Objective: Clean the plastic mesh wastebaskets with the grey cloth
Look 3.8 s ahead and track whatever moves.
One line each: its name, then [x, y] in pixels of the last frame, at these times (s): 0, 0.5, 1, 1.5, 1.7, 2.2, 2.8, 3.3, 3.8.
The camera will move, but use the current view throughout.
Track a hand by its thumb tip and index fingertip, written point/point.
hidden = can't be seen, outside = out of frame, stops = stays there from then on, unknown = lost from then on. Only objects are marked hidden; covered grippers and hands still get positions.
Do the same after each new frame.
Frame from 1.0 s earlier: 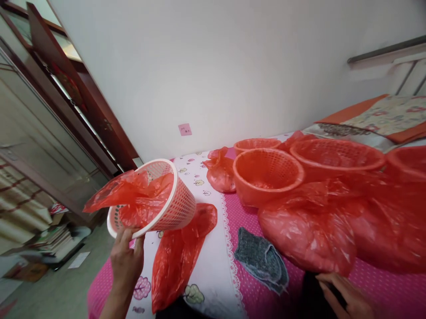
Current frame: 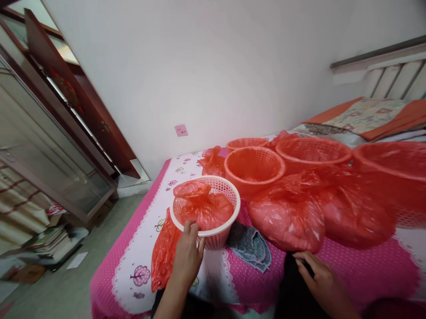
filled red plastic bag: [206, 206] [203, 209] [203, 209] [206, 208] [204, 209] [199, 208] [200, 210] [200, 212] [199, 215]
left hand: [201, 235]/[202, 228] [184, 231]/[183, 220] [192, 200]/[170, 184] [198, 197]/[193, 188] [195, 204]/[192, 202] [185, 204]/[185, 199] [195, 244]/[199, 236] [200, 253]/[207, 244] [206, 257]/[213, 249]
right hand: [298, 260]/[293, 258] [296, 260]/[292, 257] [297, 260]/[292, 259] [305, 265]/[300, 262] [307, 264]/[302, 261] [310, 264]/[305, 260] [213, 194]/[213, 185] [200, 207]/[200, 205] [199, 211]/[196, 214]

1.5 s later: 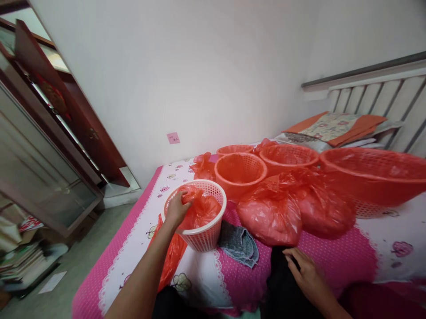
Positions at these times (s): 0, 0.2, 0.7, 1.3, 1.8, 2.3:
filled red plastic bag: [198, 209] [197, 210] [192, 208] [193, 208] [193, 212] [192, 215]
left hand: [191, 200]/[187, 192] [189, 207]/[186, 205] [180, 205]/[180, 200] [189, 239]/[192, 230] [193, 246]/[199, 237] [198, 249]/[204, 240]
right hand: [289, 258]/[284, 256] [290, 257]/[286, 255] [292, 257]/[289, 254] [205, 194]/[205, 187] [193, 208]/[194, 207] [192, 213]/[190, 216]

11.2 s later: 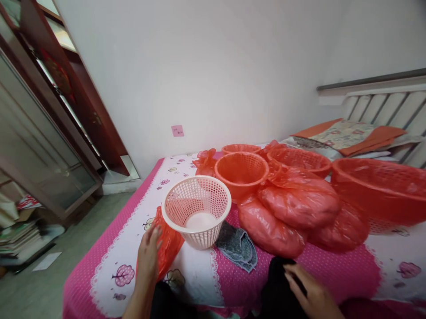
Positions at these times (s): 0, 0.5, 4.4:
grey cloth: [237, 246] [237, 246] [212, 217]
left hand: [157, 230]/[157, 225] [166, 317]/[171, 295] unknown
right hand: [290, 278]/[285, 270] [283, 279]/[281, 276] [222, 202]/[213, 190]

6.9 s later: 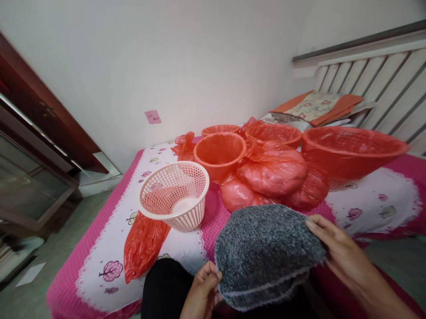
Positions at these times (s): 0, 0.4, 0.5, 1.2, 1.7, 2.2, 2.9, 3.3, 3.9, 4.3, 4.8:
grey cloth: [268, 254] [263, 260] [262, 260] [272, 256] [282, 259] [216, 262] [220, 259] [213, 263] [173, 250] [146, 213] [175, 181]
left hand: [222, 271]/[216, 280] [235, 294]/[221, 293] [233, 285]/[225, 283] [227, 253]/[231, 254] [229, 269]/[226, 238] [209, 264]/[214, 244] [196, 258]/[197, 237] [190, 257]/[185, 238] [153, 253]/[157, 234] [117, 227]/[111, 211] [137, 216]/[141, 211]
right hand: [305, 223]/[307, 229] [292, 243]/[291, 246] [287, 242]/[281, 244] [299, 231]/[287, 219] [314, 228]/[299, 213] [214, 258]/[202, 238] [222, 240]/[213, 231] [218, 237]/[211, 229] [223, 248]/[185, 235] [170, 191]/[166, 187] [178, 174]/[180, 169]

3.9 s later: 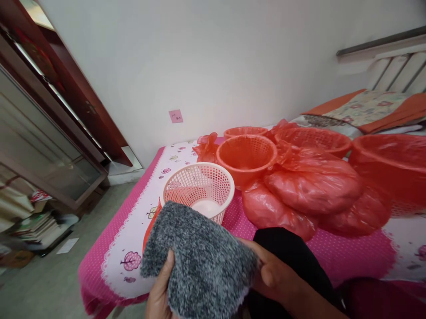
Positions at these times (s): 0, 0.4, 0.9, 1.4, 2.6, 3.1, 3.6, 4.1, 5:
pale pink mesh wastebasket: [200, 191] [200, 191] [200, 191] [202, 197] [214, 209] [221, 206] stops
grey cloth: [198, 260] [174, 214] [201, 182] [212, 184] hidden hidden hidden [205, 221] [200, 223]
left hand: [176, 256]/[180, 235] [145, 225]/[139, 207] [162, 214]/[164, 209] [201, 225]/[199, 226] [216, 249]/[215, 239] [226, 246]/[220, 236] [229, 249]/[225, 237] [226, 249]/[222, 237] [225, 250]/[220, 244]
right hand: [270, 278]/[213, 246] [202, 195]/[196, 189] [205, 175]/[206, 170] [213, 182]/[208, 176] unknown

